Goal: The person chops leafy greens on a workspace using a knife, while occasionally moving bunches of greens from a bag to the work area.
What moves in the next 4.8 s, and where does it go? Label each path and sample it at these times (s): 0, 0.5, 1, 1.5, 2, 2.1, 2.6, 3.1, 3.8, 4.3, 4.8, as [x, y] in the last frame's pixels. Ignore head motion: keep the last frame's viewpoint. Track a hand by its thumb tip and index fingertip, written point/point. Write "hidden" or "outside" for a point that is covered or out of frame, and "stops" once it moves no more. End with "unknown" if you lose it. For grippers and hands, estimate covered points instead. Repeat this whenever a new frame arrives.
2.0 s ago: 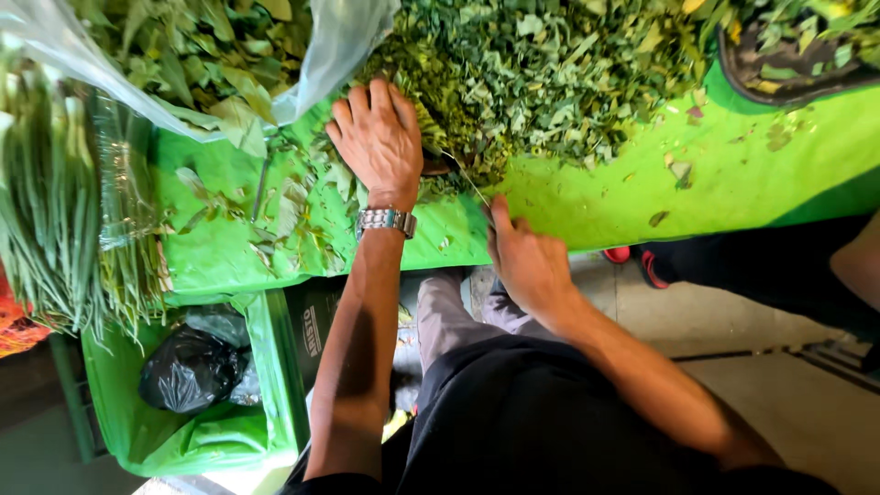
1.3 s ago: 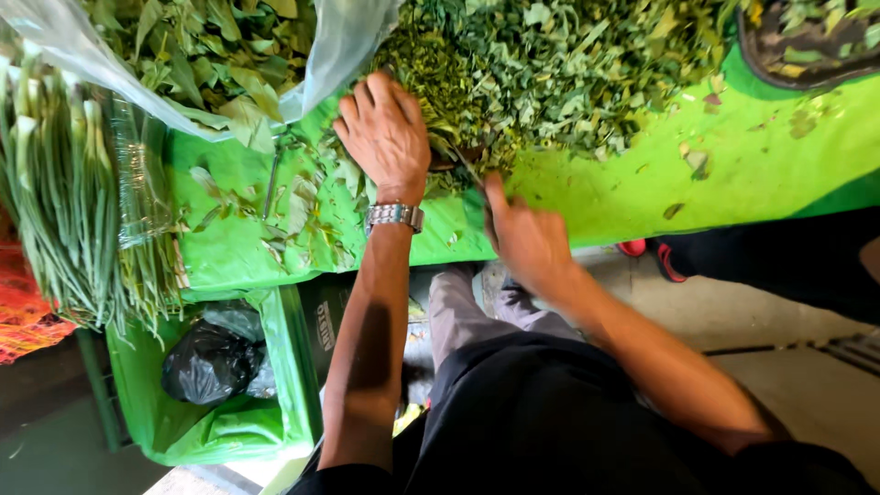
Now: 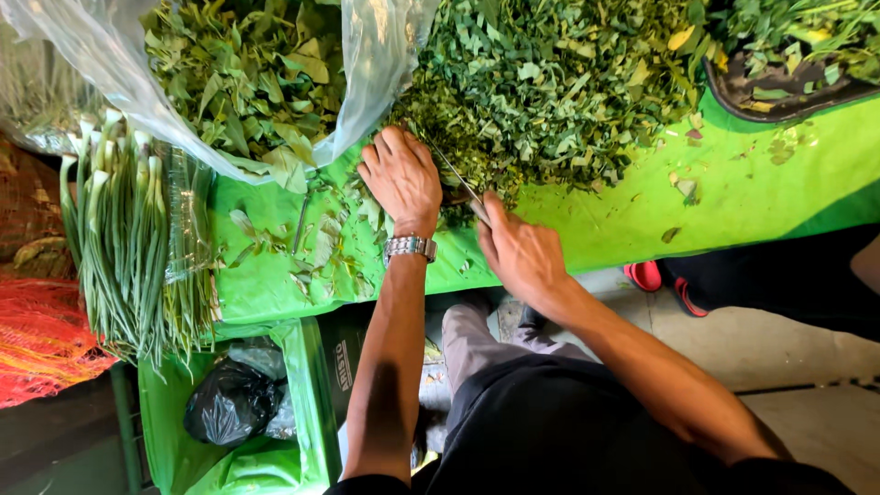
kitchen knife with dark handle: [467, 190] [493, 219] [454, 166] [467, 195] [480, 215] [485, 215] [453, 187] [482, 220] [453, 191] [503, 168] [524, 115]
bunch of leafy greens: [421, 159] [434, 173] [415, 144] [415, 169] [422, 159] [427, 162] [405, 166] [417, 163] [409, 163] [420, 152] [419, 138]
left hand: [410, 135]/[402, 140] [407, 139]/[400, 143] [396, 109]/[388, 113] [406, 140]/[400, 144] [400, 118]/[393, 123] [402, 122]/[396, 126] [399, 135]/[391, 135] [396, 124]/[390, 127] [395, 131]/[391, 134] [398, 130]/[392, 134] [401, 120]/[394, 128]
right hand: [482, 226]/[489, 193] [507, 254]/[514, 225] [466, 200]/[473, 174] [484, 237]/[492, 209] [491, 245]/[496, 213] [500, 252]/[506, 227] [469, 224]/[477, 196] [495, 253]/[501, 227] [481, 232]/[478, 195] [516, 206]/[527, 191] [526, 185]/[530, 184]

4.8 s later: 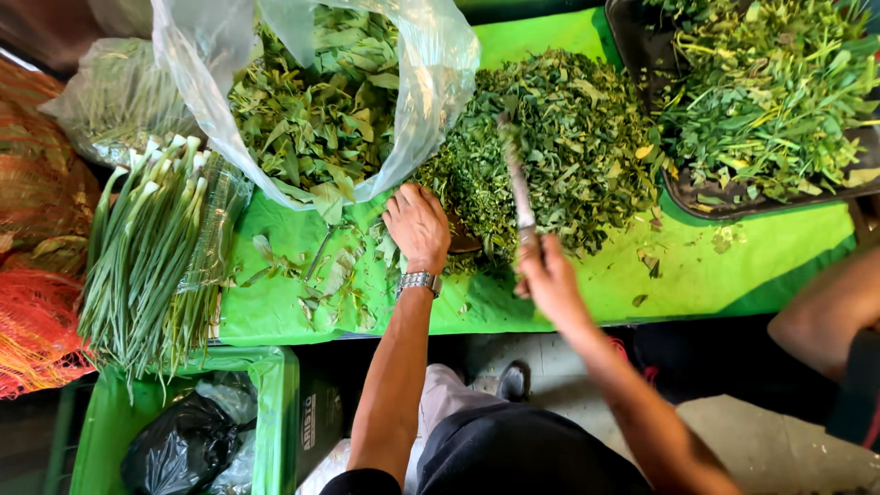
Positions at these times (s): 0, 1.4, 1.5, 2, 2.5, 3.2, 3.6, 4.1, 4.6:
kitchen knife with dark handle: [521, 195] [485, 263] [492, 260] [470, 238] [486, 253] [491, 278] [461, 235] [485, 269] [459, 237]
left hand: [426, 188]/[418, 193] [444, 196]/[434, 194] [440, 196]/[431, 201] [438, 194]/[431, 195] [431, 189]/[428, 196] [435, 187]/[428, 193] [427, 191]/[420, 195] stops
right hand: [520, 247]/[522, 248] [506, 295]/[508, 276] [508, 290]/[515, 277] [476, 265]/[490, 259] [493, 285]/[506, 277] [496, 302]/[509, 291] [469, 265]/[484, 258] [490, 297]/[504, 285] [467, 268]/[481, 262]

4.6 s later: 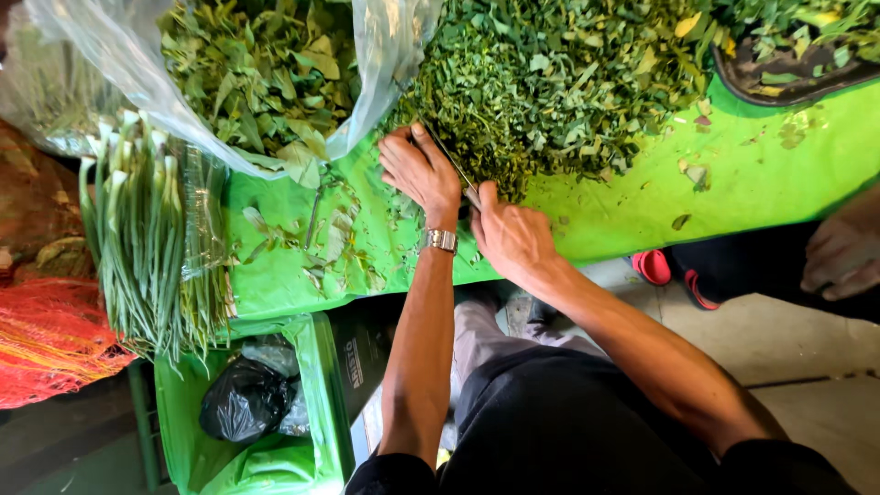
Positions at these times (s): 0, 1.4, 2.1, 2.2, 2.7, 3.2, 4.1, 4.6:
kitchen knife with dark handle: [462, 179] [468, 189] [489, 193] [494, 168] [504, 95] [477, 127] [461, 127] [461, 126]
bunch of leafy greens: [424, 155] [423, 164] [424, 152] [425, 151] [428, 148] [431, 127] [435, 145] [430, 143]
right hand: [476, 214]/[491, 204] [479, 224]/[497, 214] [504, 225]/[515, 210] [503, 197]/[522, 184] [516, 174]/[516, 173] [461, 186]/[458, 175] [456, 172]/[454, 167] [457, 167]/[449, 161]

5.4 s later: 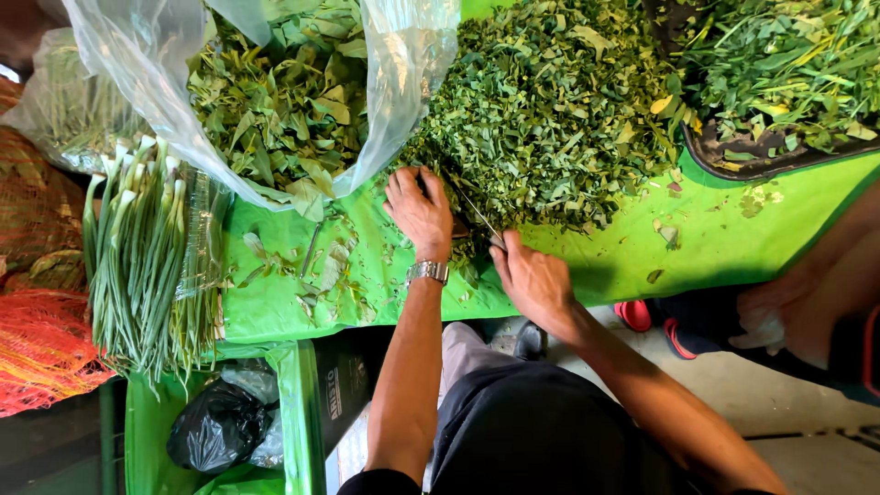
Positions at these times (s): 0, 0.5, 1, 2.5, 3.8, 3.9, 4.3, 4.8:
kitchen knife with dark handle: [487, 226] [502, 235] [504, 245] [468, 219] [491, 247] [487, 240] [464, 227] [487, 234]
left hand: [426, 168]/[419, 174] [425, 170]/[417, 175] [429, 171]/[420, 175] [416, 163]/[413, 172] [417, 171]/[412, 179] [415, 178]/[410, 193] [412, 169]/[414, 184] [416, 176]/[416, 188]
right hand: [495, 245]/[511, 240] [511, 258]/[532, 257] [513, 273]/[533, 265] [478, 243]/[499, 239] [500, 270]/[518, 262] [496, 265]/[516, 259] [470, 251]/[492, 250] [494, 257]/[513, 255]

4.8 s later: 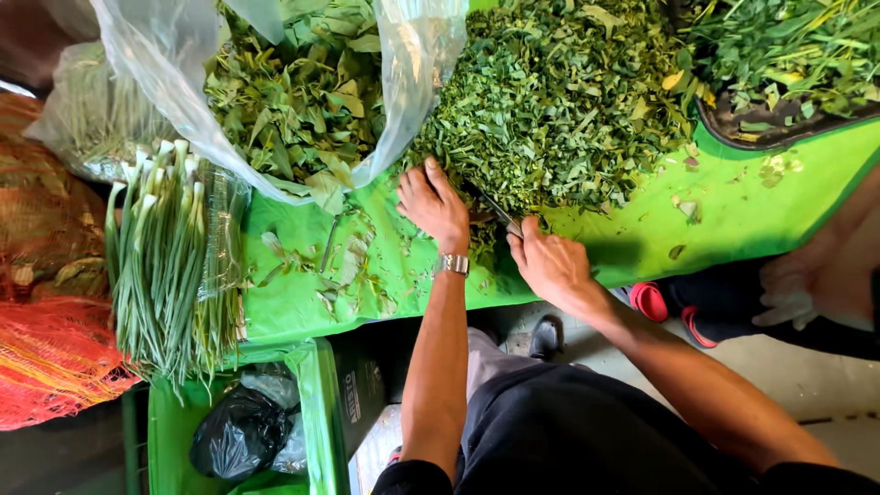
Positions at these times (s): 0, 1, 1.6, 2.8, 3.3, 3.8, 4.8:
kitchen knife with dark handle: [503, 216] [479, 211] [498, 214] [493, 221] [486, 233] [474, 218] [477, 221]
bunch of leafy greens: [440, 186] [439, 192] [437, 193] [435, 199] [433, 203] stops
left hand: [430, 161]/[430, 174] [438, 175]/[432, 175] [435, 176]/[429, 176] [433, 177]/[428, 186] [430, 180]/[425, 189] [428, 179]/[424, 189] [430, 184]/[426, 197]
right hand: [512, 238]/[531, 236] [487, 232]/[509, 230] [509, 239]/[530, 238] [505, 244]/[526, 243] [499, 260]/[518, 254] [485, 240]/[507, 236] [487, 245]/[507, 242]

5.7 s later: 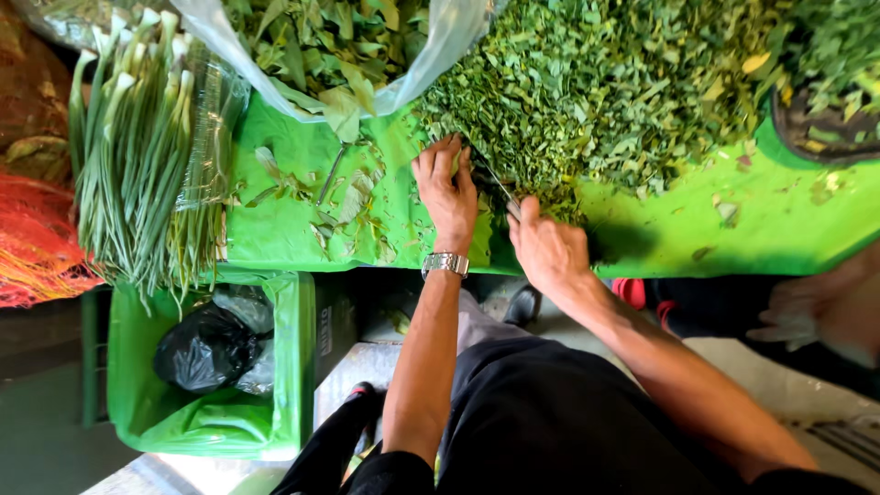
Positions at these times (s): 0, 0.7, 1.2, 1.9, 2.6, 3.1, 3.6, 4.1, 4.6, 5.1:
kitchen knife with dark handle: [503, 193] [497, 187] [506, 186] [496, 177] [492, 167] [493, 171] [482, 169] [494, 176] [501, 179] [508, 186]
bunch of leafy greens: [457, 165] [452, 165] [456, 161] [437, 152] [437, 157] [444, 167] stops
left hand: [463, 153]/[457, 137] [463, 158]/[458, 152] [472, 167]/[462, 140] [459, 145]/[448, 140] [448, 148]/[442, 145] [453, 164]/[441, 142] [446, 156]/[441, 145] stops
right hand: [510, 218]/[532, 217] [507, 214]/[526, 215] [513, 211]/[531, 210] [508, 205]/[525, 205] [509, 204]/[528, 206] [503, 197]/[519, 199] [499, 199]/[517, 197] [507, 201]/[523, 205] [515, 207]/[530, 208] [521, 213]/[539, 215]

